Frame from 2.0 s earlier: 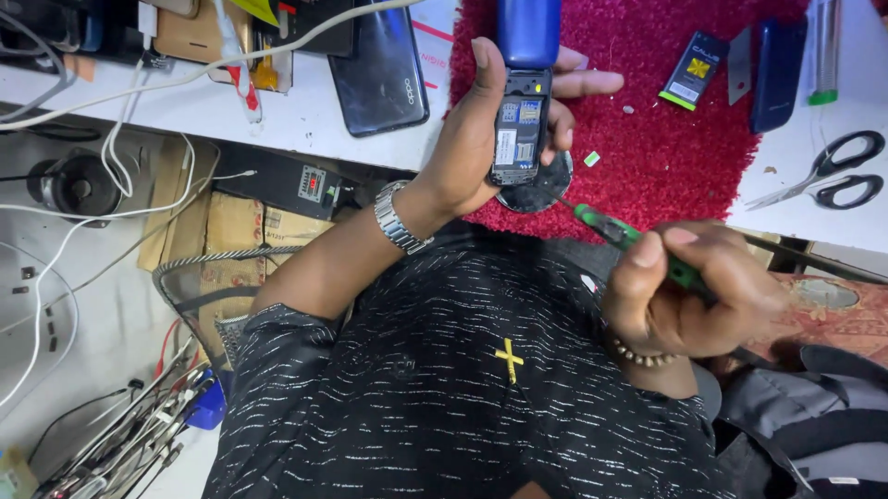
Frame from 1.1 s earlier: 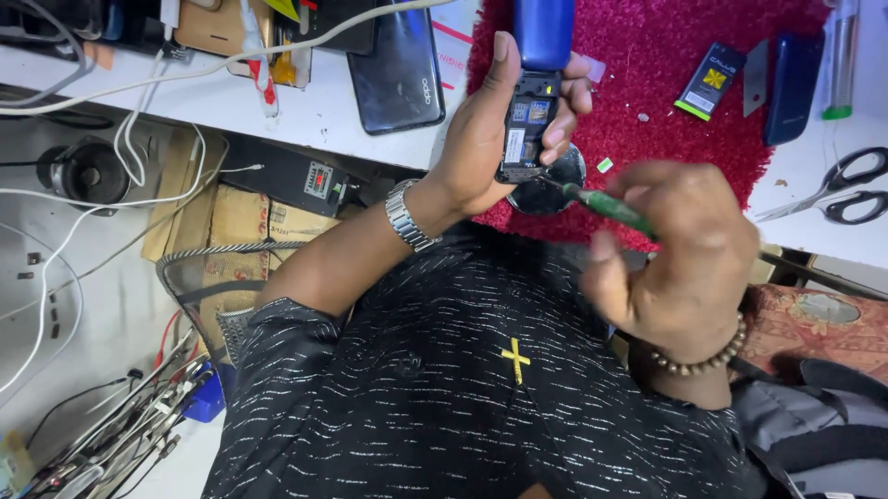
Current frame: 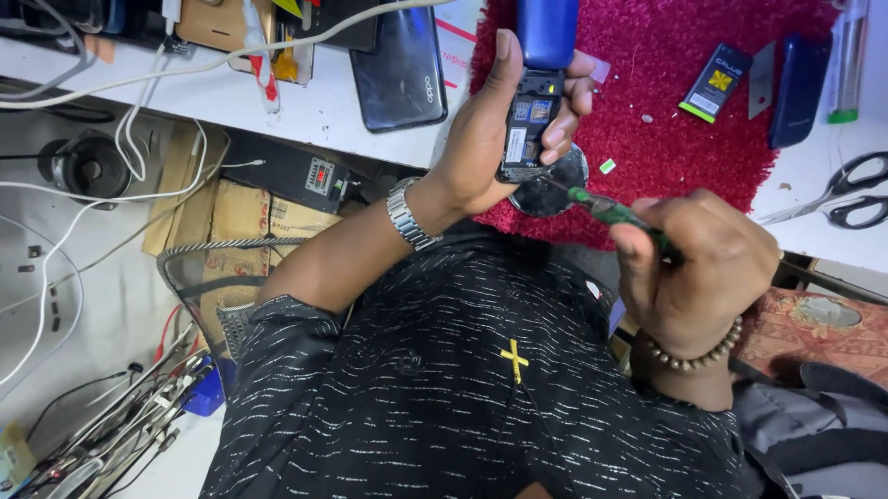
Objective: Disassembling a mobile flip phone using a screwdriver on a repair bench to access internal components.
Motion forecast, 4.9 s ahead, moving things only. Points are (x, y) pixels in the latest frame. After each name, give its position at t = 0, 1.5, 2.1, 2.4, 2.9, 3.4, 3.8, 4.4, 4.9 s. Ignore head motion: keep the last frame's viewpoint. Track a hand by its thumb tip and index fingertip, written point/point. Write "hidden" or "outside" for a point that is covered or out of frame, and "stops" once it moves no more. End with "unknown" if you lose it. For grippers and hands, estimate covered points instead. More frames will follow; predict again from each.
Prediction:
blue flip phone: (542, 79) (540, 78) (539, 79) (537, 75) (552, 83) (548, 87) (538, 75) (515, 101) (519, 99)
green screwdriver: (624, 219) (619, 230) (624, 223) (694, 170) (702, 133) stops
black plastic inner phone frame: (531, 126) (530, 126) (530, 126) (531, 121) (535, 123) (539, 125) (543, 127) (510, 160) (521, 159)
left hand: (505, 40)/(590, 72) (505, 39)/(589, 70) (503, 41)/(588, 70) (500, 43)/(592, 45) (544, 59)/(575, 28) (539, 67)/(576, 33) (509, 80)/(569, 25) (477, 105)/(553, 109) (496, 119)/(541, 67)
right hand: (620, 234)/(645, 224) (644, 225)/(642, 250) (652, 226)/(657, 243) (708, 137)/(752, 116) (598, 168)/(590, 148) (544, 182)/(557, 164) (531, 189)/(553, 170) (699, 144)/(706, 143) (542, 193)/(541, 181)

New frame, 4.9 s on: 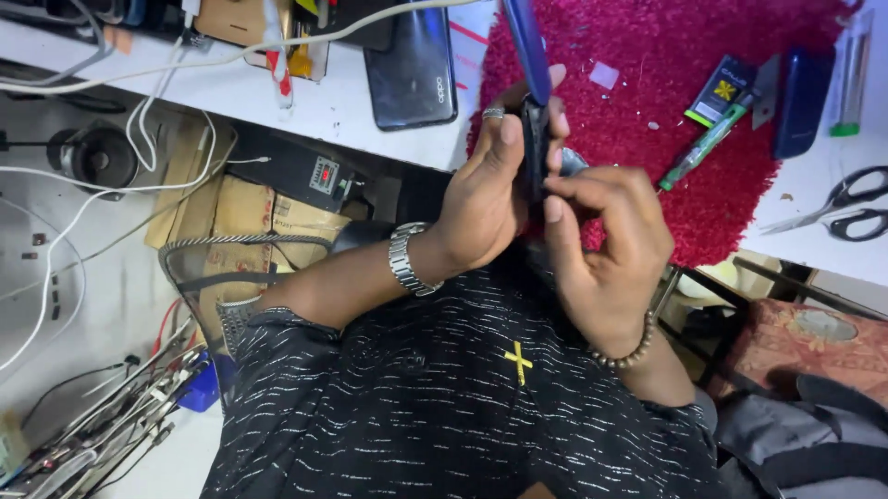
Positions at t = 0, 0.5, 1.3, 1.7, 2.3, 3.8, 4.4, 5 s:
blue flip phone: (536, 105) (553, 120) (592, 120) (612, 103) (562, 84) (567, 96) (556, 89) (566, 96)
green screwdriver: (701, 148) (701, 148) (701, 148) (701, 148) (701, 148) (701, 148) (701, 148) (756, 149)
black plastic inner phone frame: (536, 164) (540, 174) (577, 156) (596, 151) (562, 150) (770, 127) (697, 126) (641, 109)
left hand: (513, 123)/(557, 75) (533, 152)/(564, 93) (563, 162)/(583, 96) (573, 194)/(590, 94) (553, 178)/(580, 78) (550, 164)/(608, 72) (539, 119)/(597, 101) (507, 106)/(602, 128)
right hand: (556, 197)/(554, 185) (556, 172)/(564, 165) (563, 175)/(601, 72) (590, 169)/(624, 51) (561, 199)/(604, 150) (790, 175)/(777, 180) (692, 156)/(752, 140) (805, 135)/(821, 107)

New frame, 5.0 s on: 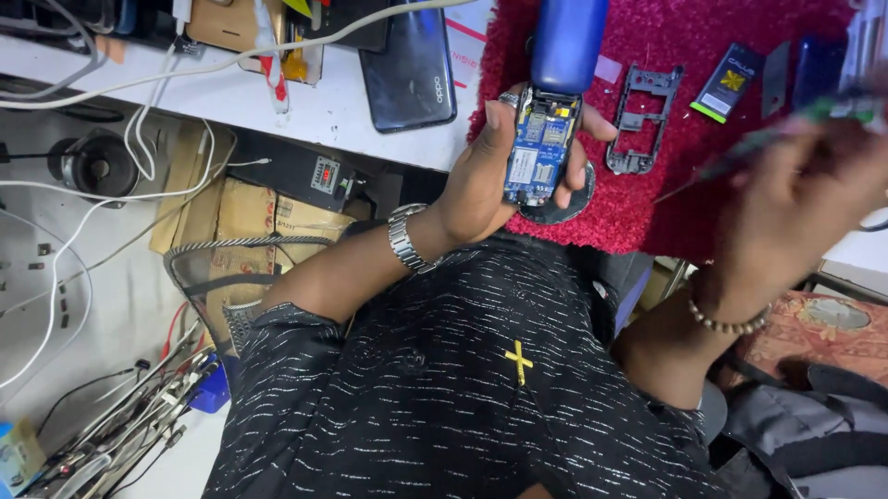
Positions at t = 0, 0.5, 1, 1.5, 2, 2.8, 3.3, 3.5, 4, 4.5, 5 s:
blue flip phone: (558, 97) (553, 91) (550, 89) (554, 92) (559, 92) (552, 105) (550, 99) (549, 95) (554, 94) (529, 91) (531, 91)
green screwdriver: (756, 146) (687, 141) (660, 127) (657, 128) (661, 125) (771, 138) (804, 123) (818, 122) (750, 130) hidden hidden
left hand: (497, 110)/(597, 128) (499, 105)/(603, 127) (498, 106)/(601, 114) (499, 114)/(599, 118) (501, 113)/(602, 122) (493, 133)/(600, 143) (493, 134)/(595, 141) (490, 123)/(594, 138) (490, 123)/(599, 139) (465, 110)/(568, 90) (469, 112)/(568, 89)
right hand: (809, 127)/(825, 99) (729, 157)/(834, 157) (711, 144)/(802, 145) (702, 138)/(779, 135) (696, 129)/(768, 115) (769, 128)/(822, 109) (795, 113)/(850, 103) (803, 121)/(858, 101) (736, 134)/(788, 112) (698, 139)/(708, 124) (660, 135)/(670, 132)

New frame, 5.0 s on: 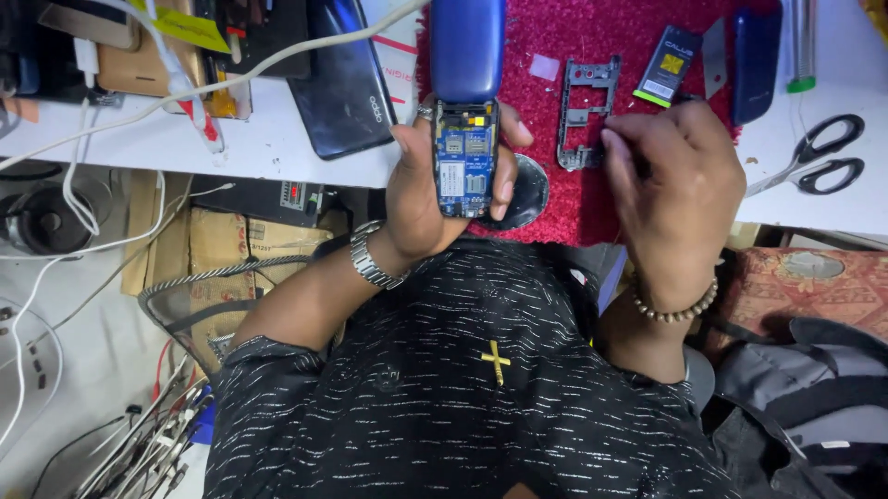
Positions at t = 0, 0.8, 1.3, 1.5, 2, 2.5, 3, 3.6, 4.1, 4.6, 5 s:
blue flip phone: (466, 103) (464, 106) (472, 111) (471, 111) (470, 108) (470, 110) (463, 112) (481, 107) (503, 104) (489, 108) (486, 111)
black plastic inner phone frame: (587, 114) (558, 109) (564, 111) (547, 108) (543, 90) (605, 80) (624, 61) stops
left hand: (403, 134)/(506, 94) (405, 148)/(514, 132) (413, 151)/(515, 128) (413, 153)/(516, 132) (410, 148)/(519, 135) (409, 152)/(518, 127) (401, 154)/(519, 142) (433, 151)/(504, 116) (450, 145)/(488, 88) (435, 151)/(507, 117) (435, 164)/(508, 118)
right hand: (611, 125)/(620, 120) (601, 106)/(603, 99) (596, 115)/(607, 107) (573, 116)/(595, 96) (560, 120)/(577, 125) (622, 92)/(625, 111) (550, 109)/(561, 103) (552, 122)/(557, 123) (511, 122)/(514, 127) (517, 141)/(531, 134) (498, 162)/(493, 145)

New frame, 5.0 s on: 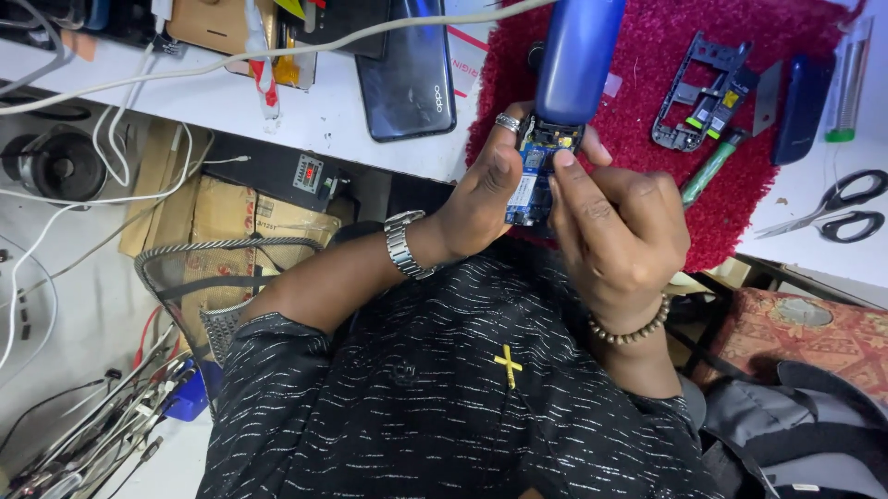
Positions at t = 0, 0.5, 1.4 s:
left hand: (511, 164)/(576, 130) (504, 155)/(553, 108) (506, 158)/(538, 103)
right hand: (564, 171)/(564, 154) (566, 167)/(573, 149) (571, 140)/(578, 143)

